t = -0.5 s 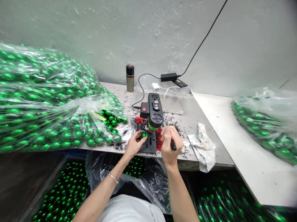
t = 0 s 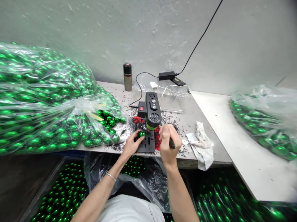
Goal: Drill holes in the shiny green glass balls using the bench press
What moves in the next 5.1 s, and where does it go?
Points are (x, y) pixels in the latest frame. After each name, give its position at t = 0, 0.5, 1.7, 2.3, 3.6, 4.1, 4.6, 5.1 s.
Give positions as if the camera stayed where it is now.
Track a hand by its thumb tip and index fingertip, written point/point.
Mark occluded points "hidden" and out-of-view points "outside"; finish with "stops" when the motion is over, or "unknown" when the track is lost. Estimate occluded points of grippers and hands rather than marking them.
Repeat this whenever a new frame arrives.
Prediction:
drill press lever with black grip: (171, 143) (171, 144) (168, 147) (168, 147) (161, 154) (170, 147) (166, 151) (165, 151)
shiny green ball: (142, 134) (146, 137) (139, 133) (145, 139) (146, 138) (145, 142) hidden hidden
shiny green ball: hidden hidden hidden hidden hidden hidden (121, 119) (126, 125)
left hand: (144, 137)/(143, 131) (147, 140)/(146, 134) (140, 134)/(139, 130) (146, 140)/(146, 136) (148, 140)/(147, 135) (146, 145)/(145, 138) (123, 121)/(125, 118) (130, 124)/(130, 123)
right hand: (165, 128)/(162, 141) (165, 128)/(161, 141) (163, 133)/(159, 144) (163, 133)/(158, 143) (159, 146)/(154, 149) (163, 136)/(159, 146) (161, 138)/(156, 145) (161, 139)/(156, 147)

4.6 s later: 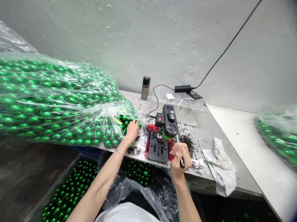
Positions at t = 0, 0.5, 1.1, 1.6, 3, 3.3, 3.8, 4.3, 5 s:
drill press lever with black grip: (182, 162) (181, 162) (183, 161) (182, 162) (184, 161) (181, 162) (180, 162) (187, 158) (176, 164)
shiny green ball: (139, 125) (144, 131) (158, 144) (162, 146) (160, 152) (154, 176) hidden hidden hidden
shiny green ball: hidden hidden hidden hidden hidden hidden (141, 126) (159, 144) (162, 145)
left hand: (138, 127)/(140, 125) (146, 130)/(145, 130) (157, 146)/(157, 142) (161, 148)/(159, 142) (160, 158)/(159, 148) (138, 136)/(140, 132) (142, 127)/(140, 124) (159, 145)/(157, 141) (159, 149)/(158, 143)
right hand: (178, 148)/(172, 155) (177, 149)/(172, 156) (179, 146)/(173, 155) (178, 148)/(172, 156) (179, 147)/(174, 155) (177, 149)/(172, 157) (177, 149)/(172, 157) (181, 142)/(177, 154) (175, 153)/(169, 159)

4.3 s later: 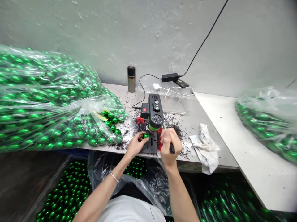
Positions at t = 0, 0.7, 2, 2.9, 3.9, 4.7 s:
drill press lever with black grip: (172, 147) (163, 154) (168, 152) (167, 153) (166, 153) (162, 155)
shiny green ball: (146, 136) (149, 138) (143, 170) hidden hidden hidden
shiny green ball: hidden hidden hidden (137, 134) (149, 138) (149, 139)
left hand: (148, 137)/(146, 133) (149, 141)/(148, 135) (138, 146)/(139, 140) (139, 133)/(139, 132) (150, 140)/(149, 135) (150, 140)/(149, 136)
right hand: (166, 133)/(162, 145) (161, 144)/(156, 150) (164, 139)/(160, 148) (163, 139)/(159, 149) (162, 141)/(158, 149) (161, 146)/(156, 150)

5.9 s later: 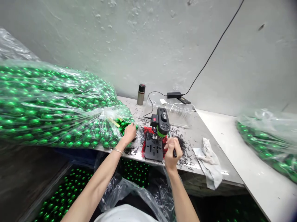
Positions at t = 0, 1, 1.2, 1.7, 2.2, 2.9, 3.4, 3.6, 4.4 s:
drill press lever with black grip: (174, 152) (174, 153) (174, 154) (169, 158) (166, 159) (173, 155) stops
shiny green ball: (136, 127) (154, 145) (155, 145) (156, 144) (156, 145) (144, 173) hidden hidden hidden
shiny green ball: hidden hidden hidden hidden hidden hidden (132, 126) (136, 131) (154, 147)
left hand: (135, 130)/(136, 128) (154, 148)/(154, 142) (155, 148)/(155, 143) (156, 148)/(155, 143) (156, 148)/(156, 143) (134, 135)/(135, 131) (130, 128)/(130, 125) (140, 131)/(139, 127) (155, 149)/(154, 143)
right hand: (171, 140)/(166, 149) (171, 142)/(166, 150) (170, 142)/(166, 149) (167, 149)/(163, 153) (164, 150)/(162, 155) (170, 144)/(165, 151) stops

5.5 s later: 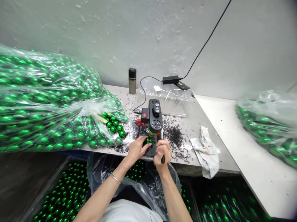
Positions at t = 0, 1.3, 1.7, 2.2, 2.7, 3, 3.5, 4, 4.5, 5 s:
drill press lever with black grip: (163, 158) (170, 155) (171, 154) (166, 158) (161, 158) (171, 156) (170, 155) (169, 155) stops
shiny green ball: hidden (136, 129) (147, 137) (150, 139) (149, 139) (149, 139) (136, 173) hidden hidden hidden
shiny green ball: hidden hidden (123, 133) (123, 133) (123, 133) (123, 133) (123, 133) (130, 128) (146, 138) (149, 140)
left hand: (150, 142)/(150, 137) (138, 128)/(137, 126) (148, 141)/(147, 135) (151, 143)/(150, 138) (151, 143)/(150, 138) (151, 142)/(150, 137) (133, 143)/(132, 135) (131, 129)/(132, 125) (147, 141)/(146, 135) (151, 143)/(150, 137)
right hand: (162, 147)/(157, 153) (165, 141)/(160, 150) (166, 139)/(161, 149) (163, 146)/(158, 153) (158, 150)/(154, 153) (166, 142)/(161, 152) (165, 141)/(161, 151) (164, 142)/(161, 152) (164, 141)/(161, 151) (164, 143)/(159, 152)

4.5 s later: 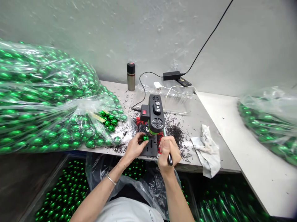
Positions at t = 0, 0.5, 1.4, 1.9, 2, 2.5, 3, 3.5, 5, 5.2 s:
shiny green ball: (145, 138) (149, 140) (149, 141) (137, 184) hidden hidden hidden hidden hidden hidden
shiny green ball: hidden hidden hidden hidden (119, 120) (128, 121) (144, 136) (149, 140) hidden hidden
left hand: (147, 141)/(146, 135) (150, 143)/(149, 137) (151, 142)/(149, 136) (128, 134)/(129, 130) (122, 124)/(125, 121) (132, 122)/(131, 119) (146, 138)/(145, 133) (149, 142)/(149, 136) (135, 150)/(137, 142) (117, 124)/(118, 122)

